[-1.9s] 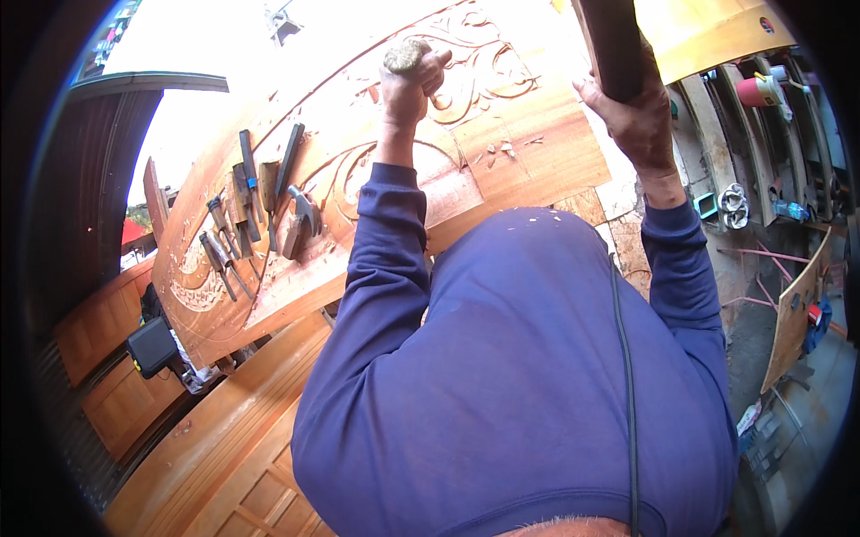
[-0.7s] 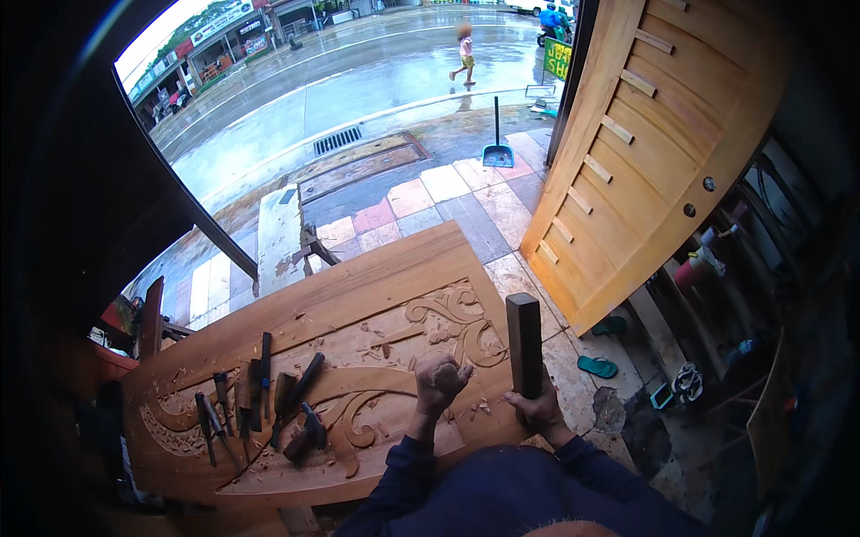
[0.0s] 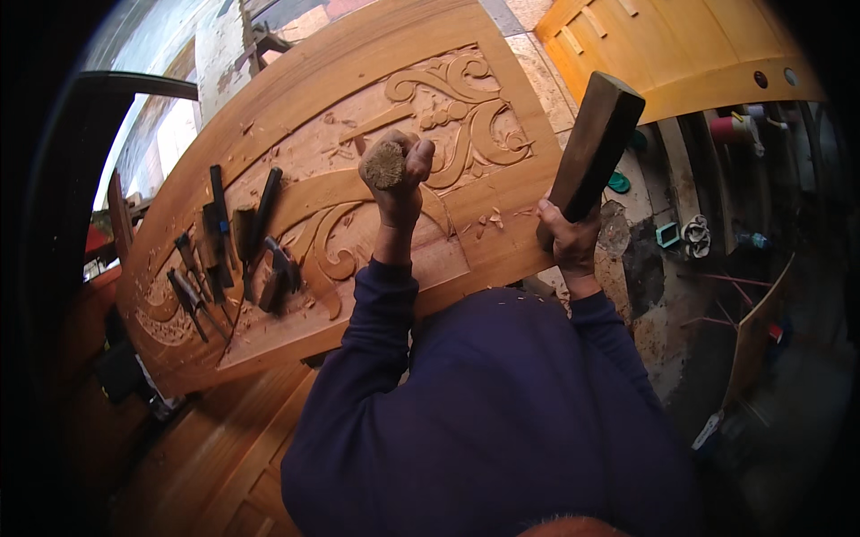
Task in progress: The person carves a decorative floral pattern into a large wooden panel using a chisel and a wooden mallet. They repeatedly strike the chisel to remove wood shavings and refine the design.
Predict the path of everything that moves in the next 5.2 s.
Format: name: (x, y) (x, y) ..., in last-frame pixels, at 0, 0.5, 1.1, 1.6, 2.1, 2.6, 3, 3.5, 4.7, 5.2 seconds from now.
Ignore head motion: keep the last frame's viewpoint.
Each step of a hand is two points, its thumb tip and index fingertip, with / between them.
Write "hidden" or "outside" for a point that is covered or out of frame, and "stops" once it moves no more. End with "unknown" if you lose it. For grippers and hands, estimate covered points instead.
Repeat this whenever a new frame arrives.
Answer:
wooden-handled carving chisel: (386, 168) (381, 217) (422, 137) (422, 125) (430, 111) (441, 124) (438, 105) (445, 101) (442, 103) (454, 115)
dark wooden block mallet: (591, 154) (569, 139) (574, 142) (582, 145) (706, 129) (490, 99) (671, 122) (756, 131) (751, 130) (482, 92)
left hand: (423, 145)/(409, 159) (403, 199)/(382, 183) (415, 87)/(409, 102) (412, 72)/(412, 97) (461, 85)/(458, 99) (473, 97)/(466, 115) (473, 85)/(463, 99) (480, 91)/(473, 102) (485, 94)/(468, 108) (494, 123)/(488, 126)
right hand: (546, 200)/(556, 188) (537, 199)/(547, 167) (537, 200)/(551, 167) (541, 199)/(559, 169) (663, 94)/(683, 53) (574, 139)/(549, 79) (626, 164)/(657, 125) unknown

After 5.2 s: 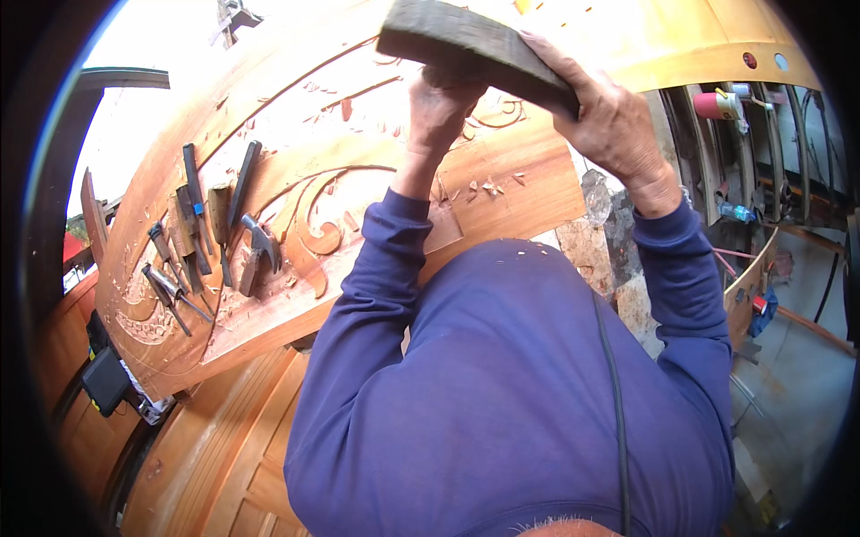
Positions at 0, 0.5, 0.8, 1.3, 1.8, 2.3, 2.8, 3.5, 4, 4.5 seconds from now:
wooden-handled carving chisel: (443, 78) (453, 56) (474, 59) (451, 54) (478, 63) (481, 54) (472, 44) (472, 66) (462, 66) (469, 60)
dark wooden block mallet: (477, 54) (630, 167) (636, 178) (689, 152) (530, 57) (656, 111) (744, 139) (542, 59) (685, 121) (717, 106)
left hand: (486, 87)/(480, 89) (509, 42)/(491, 34) (512, 31)/(513, 16) (472, 46)/(476, 42) (524, 75)/(518, 80) (525, 60)/(507, 68) (514, 41)/(499, 54) (516, 73)/(506, 73) (499, 50)/(480, 66) (512, 53)/(490, 71)
right hand: (562, 102)/(535, 40) (588, 218)/(619, 186) (593, 225)/(623, 195) (638, 186)/(663, 164) (603, 120)/(594, 53) (627, 160)/(669, 111) (698, 144)/(708, 134) (602, 128)/(595, 59) (644, 158)/(676, 120) (648, 96)/(667, 68)

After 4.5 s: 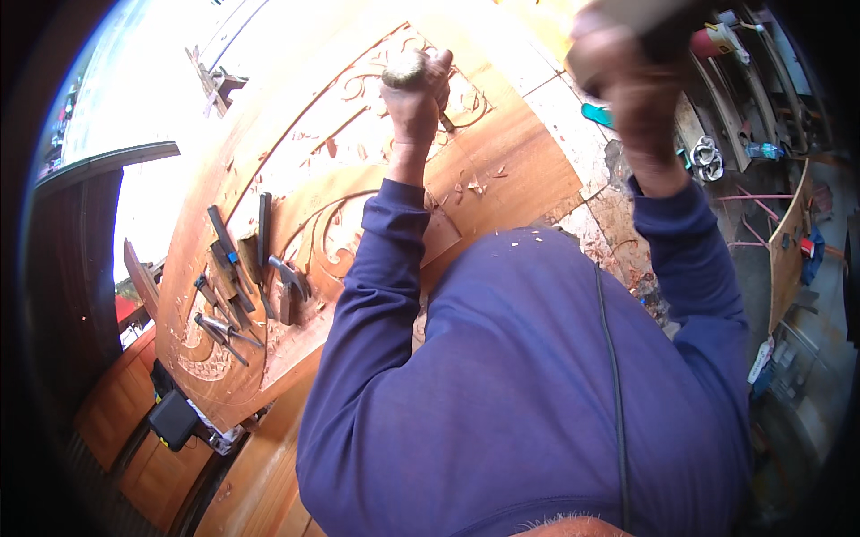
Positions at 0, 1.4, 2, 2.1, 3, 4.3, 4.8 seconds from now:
wooden-handled carving chisel: (410, 75) (448, 114) (425, 74) (425, 73) (433, 58) (454, 46) (462, 49)
dark wooden block mallet: (652, 24) (602, 86) (623, 84) (625, 83) outside (684, 78) (780, 111)
left hand: (447, 54)/(432, 78) (510, 111)/(497, 94) (398, 30)/(415, 41) (399, 28)/(416, 40) (468, 40)/(462, 58) (480, 37)/(487, 32) (501, 55)/(485, 65)
right hand: (574, 45)/(578, 7) (594, 146)/(592, 126) (612, 143)/(610, 122) (612, 143)/(611, 122) outside (653, 152)/(676, 114) (747, 99)/(750, 85)

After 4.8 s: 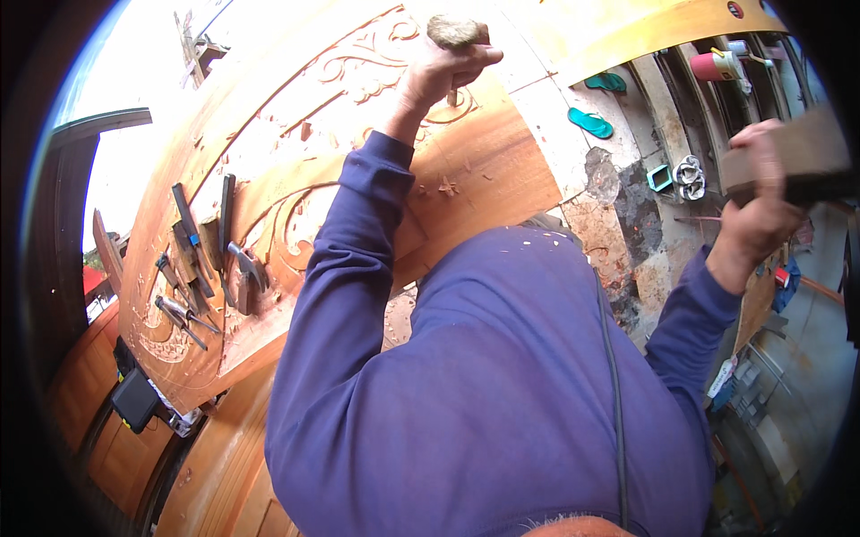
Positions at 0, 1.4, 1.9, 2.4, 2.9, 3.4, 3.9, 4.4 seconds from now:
wooden-handled carving chisel: (453, 40) (464, 30) (299, 175) (343, 183) (386, 233) (391, 230) (339, 217) (351, 119)
dark wooden block mallet: (790, 161) (623, 53) (605, 108) (585, 82) (603, 86) (517, 75) (521, 74) (525, 76)
left hand: (495, 51)/(475, 60) (510, 44)/(498, 53) (295, 159)/(315, 169) (336, 160)/(330, 136) (408, 217)/(373, 218) (414, 221)/(401, 224) (351, 200)/(347, 198) (312, 76)/(324, 87)
right hand: (757, 141)/(763, 127) (607, 81)/(607, 27) (576, 168)/(588, 134) (558, 151)/(560, 126) (588, 153)/(578, 139) (512, 141)/(505, 128) (512, 134)/(506, 125) (512, 131)/(508, 113)

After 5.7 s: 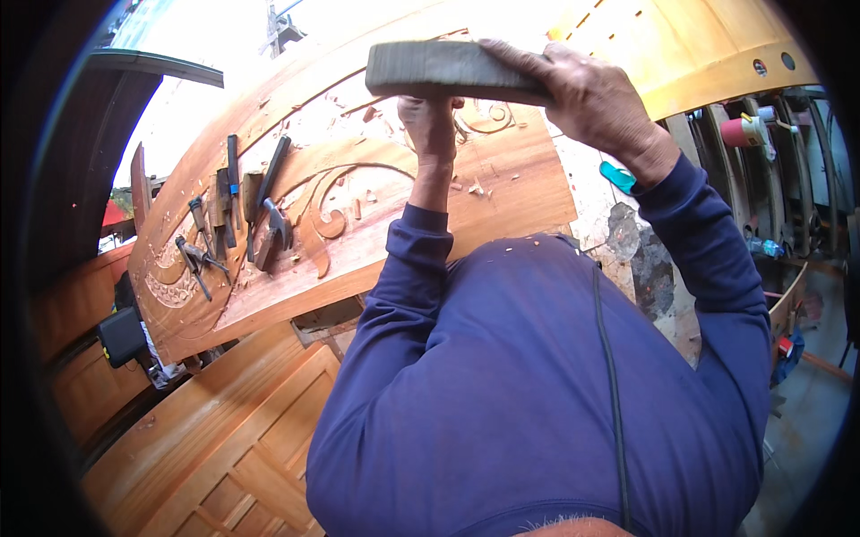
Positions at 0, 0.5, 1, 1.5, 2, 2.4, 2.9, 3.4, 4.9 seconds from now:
wooden-handled carving chisel: (430, 103) (415, 104) (422, 104) (449, 60) (436, 94) (447, 98) (413, 156) (405, 111) (417, 94)
dark wooden block mallet: (457, 72) (666, 55) (707, 22) (550, 47) (640, 4) (476, 33) (582, 94) (586, 86) (606, 6)
left hand: (451, 73)/(450, 84) (433, 76)/(434, 98) (448, 85)/(442, 105) (482, 54)/(477, 68) (470, 77)/(459, 94) (481, 91)/(472, 106) (443, 129)/(433, 142) (429, 105)/(394, 100) (447, 76)/(440, 89)
right hand: (554, 91)/(495, 43) (621, 73)/(640, 45) outside (550, 97)/(551, 25) unknown

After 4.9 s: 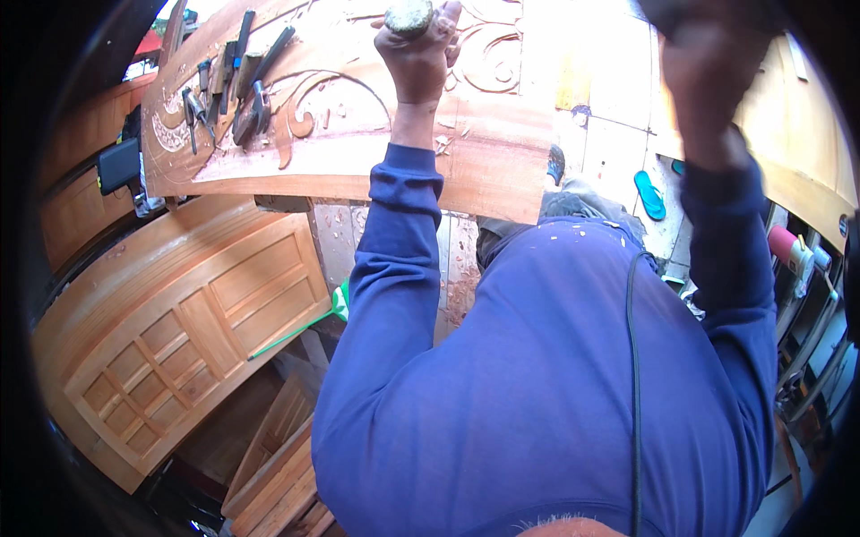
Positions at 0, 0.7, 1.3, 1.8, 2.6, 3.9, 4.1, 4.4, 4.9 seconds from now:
wooden-handled carving chisel: (411, 21) outside (416, 64) (402, 45) (401, 70) (479, 162) (483, 163) (476, 165) (473, 157)
dark wooden block mallet: (699, 13) (640, 18) (431, 19) (637, 6) (438, 18) (540, 282) (532, 291) stops
left hand: (456, 10)/(444, 22) outside/(455, 7) (455, 31)/(446, 44) (443, 22)/(433, 34) (439, 40)/(422, 45) (498, 210)/(499, 196) (504, 207)/(507, 200) (497, 204)/(498, 195) (503, 202)/(493, 183)
right hand: outside (599, 34)/outside (544, 22)/outside (613, 11)/outside (549, 35)/outside (475, 280)/(513, 279) (467, 276)/(508, 276) (460, 279)/(504, 284) (460, 274)/(495, 278)

